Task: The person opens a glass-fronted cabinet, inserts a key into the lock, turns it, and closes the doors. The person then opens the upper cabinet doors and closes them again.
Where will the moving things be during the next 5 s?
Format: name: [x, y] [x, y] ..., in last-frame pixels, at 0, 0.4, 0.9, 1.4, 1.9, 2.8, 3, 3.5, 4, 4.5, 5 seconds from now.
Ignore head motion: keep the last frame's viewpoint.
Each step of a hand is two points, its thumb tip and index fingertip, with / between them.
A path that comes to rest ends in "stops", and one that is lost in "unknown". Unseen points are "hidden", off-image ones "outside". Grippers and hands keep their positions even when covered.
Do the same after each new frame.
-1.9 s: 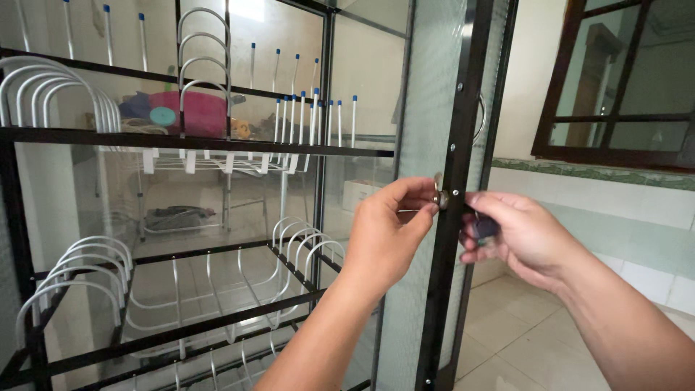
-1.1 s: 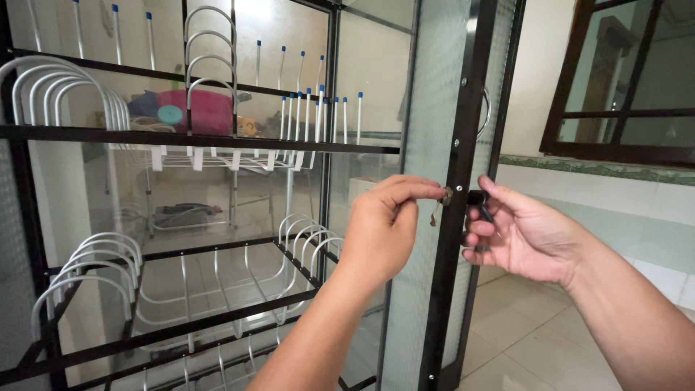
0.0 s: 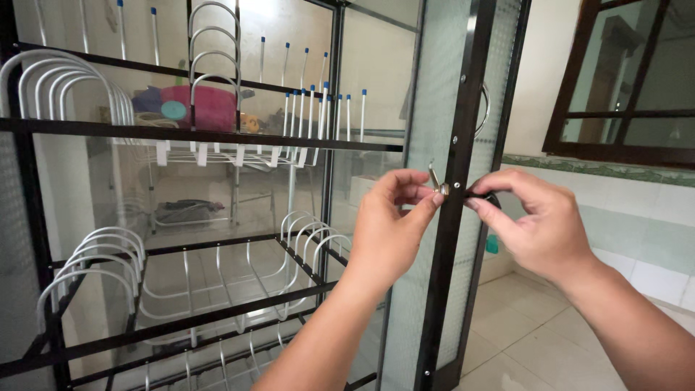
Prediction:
black-headed keys: [481, 198] [487, 210] [485, 203] [482, 204] [475, 203] [395, 191] [400, 192] [410, 193] [409, 198] [428, 183] [433, 199]
black-framed frosted glass cabinet door: [438, 195] [443, 200] [443, 204] [440, 202] [432, 202] [394, 184] [394, 185] [392, 190] [392, 191] [397, 191] [405, 190]
metal lock with hooked latch: [438, 185] [444, 195] [441, 199] [443, 188] [431, 181] [352, 164] [352, 162] [348, 165] [345, 166] [356, 165] [364, 171]
left hand: [438, 198]/[428, 178] [432, 206]/[436, 189] [406, 195]/[429, 189] [432, 204]/[439, 183] [436, 199]/[437, 183] [350, 180]/[358, 173] [350, 181]/[357, 175] [347, 183]/[354, 177] [343, 183]/[352, 179] [357, 180]/[365, 175] [391, 206]/[379, 177]
right hand: [477, 206]/[479, 193] [483, 192]/[477, 189] [481, 207]/[475, 200] [484, 185]/[464, 201] [468, 187]/[461, 204] [396, 174]/[397, 192] [398, 175]/[404, 190] [410, 178]/[427, 198] [402, 176]/[414, 196] [428, 194]/[417, 186] [428, 202]/[427, 189]

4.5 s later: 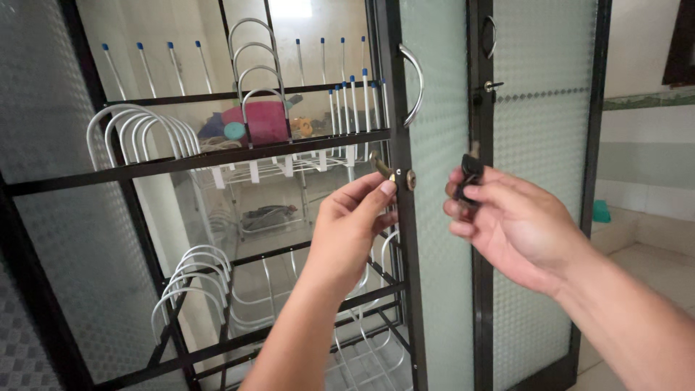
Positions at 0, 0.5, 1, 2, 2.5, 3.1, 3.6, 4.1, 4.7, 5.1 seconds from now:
black-headed keys: [470, 176] [475, 196] [459, 193] [446, 182] [446, 179] [508, 183] [585, 189] [610, 182] [605, 177] [601, 174]
black-framed frosted glass cabinet door: [434, 190] [442, 189] [440, 188] [436, 182] [441, 182] [471, 191] [501, 192] [510, 216] [512, 223] [510, 246]
metal lock with hooked latch: [384, 169] [393, 175] [393, 174] [396, 183] [397, 169] [455, 171] [531, 154] [560, 161] [562, 159] [555, 158]
left hand: [387, 185]/[398, 178] [426, 209]/[412, 178] [424, 212]/[411, 183] [424, 209]/[388, 165] [430, 210]/[396, 167] [453, 188]/[456, 167] [533, 168]/[526, 146] [549, 148]/[563, 121] [549, 145]/[566, 121] [540, 154]/[553, 137]
right hand: [471, 189]/[458, 182] [470, 200]/[466, 185] [453, 196]/[450, 184] [430, 191]/[439, 179] [442, 171]/[458, 204] [517, 168]/[511, 156] [541, 196]/[563, 154] [544, 173]/[586, 161] [549, 161]/[587, 164] [540, 160]/[580, 165]

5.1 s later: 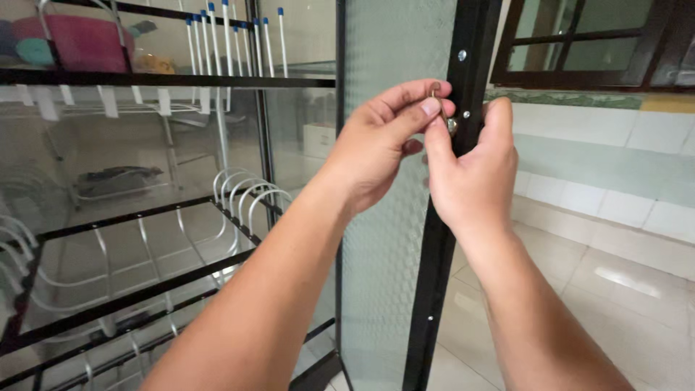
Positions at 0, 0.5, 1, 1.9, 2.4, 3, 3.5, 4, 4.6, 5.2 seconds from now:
black-framed frosted glass cabinet door: [396, 201] [394, 196] [399, 189] [401, 187] [400, 188] [399, 180] [403, 164] stops
left hand: [432, 106]/[444, 91] [425, 101]/[436, 93] [420, 95]/[435, 84] [420, 97]/[434, 77] [421, 99]/[430, 77] [425, 102]/[437, 77] stops

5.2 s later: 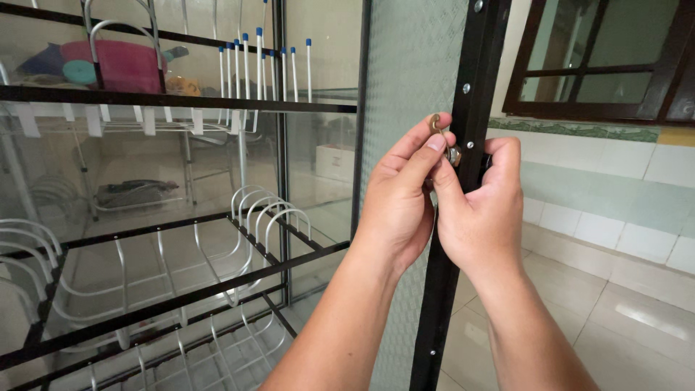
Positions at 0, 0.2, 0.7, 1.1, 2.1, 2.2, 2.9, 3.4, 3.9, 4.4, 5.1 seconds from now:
black-headed keys: [488, 161] [487, 161] [486, 161] [486, 162] hidden hidden hidden [514, 149] stops
black-framed frosted glass cabinet door: [408, 195] [408, 196] [408, 196] [408, 198] [415, 188] [409, 186] [410, 178] stops
left hand: [437, 140]/[446, 117] [437, 141]/[446, 118] [438, 142]/[445, 118] [439, 143]/[447, 117] [467, 298]/[451, 224] [468, 300]/[448, 223] [473, 326]/[451, 228] [470, 320]/[446, 223] stops
right hand: [433, 154]/[470, 153] [433, 155]/[471, 154] [435, 155]/[470, 152] [432, 155]/[470, 155] [460, 161]/[494, 142] [458, 162]/[491, 143] [466, 159]/[501, 139] [454, 159]/[486, 135] [455, 161]/[489, 137] stops

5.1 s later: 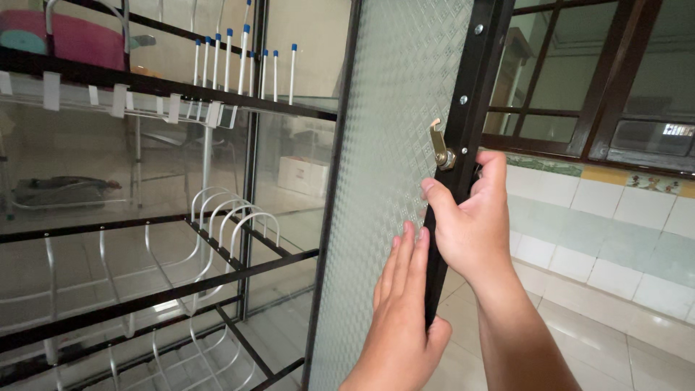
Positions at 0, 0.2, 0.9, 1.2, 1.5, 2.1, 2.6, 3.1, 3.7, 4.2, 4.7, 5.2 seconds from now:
black-headed keys: [478, 172] [478, 172] [479, 170] [478, 170] [478, 169] [476, 170] [475, 169] [475, 170] [473, 171] [470, 173] [460, 180] [452, 182]
black-framed frosted glass cabinet door: [390, 193] [390, 195] [389, 196] [389, 197] [387, 199] [386, 201] [384, 202] [384, 203] [382, 203] [384, 192] [395, 173] [391, 173]
left hand: [435, 325]/[419, 235] [436, 325]/[418, 234] [434, 327]/[417, 234] [433, 327]/[417, 233] [434, 327]/[417, 233] [431, 326]/[414, 233] [429, 324]/[414, 233] [429, 325]/[412, 234] [426, 326]/[410, 233] [429, 312]/[402, 229] [414, 142]/[428, 134] [411, 143]/[421, 136]
right hand: [429, 181]/[458, 162] [428, 179]/[458, 160] [428, 179]/[457, 156] [427, 180]/[457, 158] [427, 179]/[458, 156] [426, 179]/[456, 154] [424, 179]/[455, 155] [423, 177]/[455, 154] [422, 181]/[450, 158] [423, 185]/[453, 163] [416, 188]/[446, 170] [412, 187]/[441, 171]

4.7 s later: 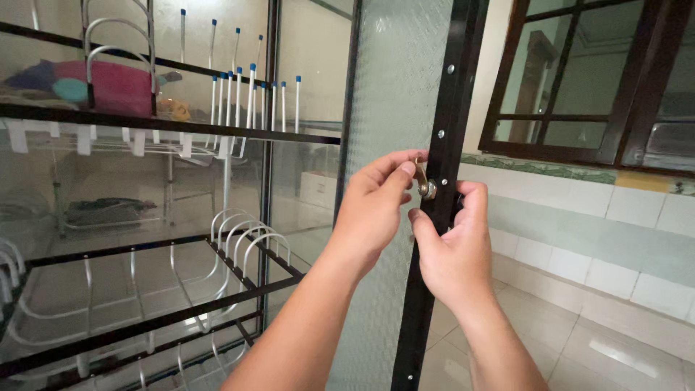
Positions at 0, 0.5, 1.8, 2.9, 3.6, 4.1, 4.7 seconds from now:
black-headed keys: [459, 202] [452, 204] [441, 203] [445, 204] stops
black-framed frosted glass cabinet door: [393, 195] [389, 196] [386, 200] [387, 209] stops
left hand: [409, 165]/[426, 156] [408, 166]/[418, 159] [405, 170]/[408, 160] [398, 170]/[408, 162] stops
right hand: [415, 210]/[445, 192] [410, 209]/[441, 193] [401, 208]/[429, 186] stops

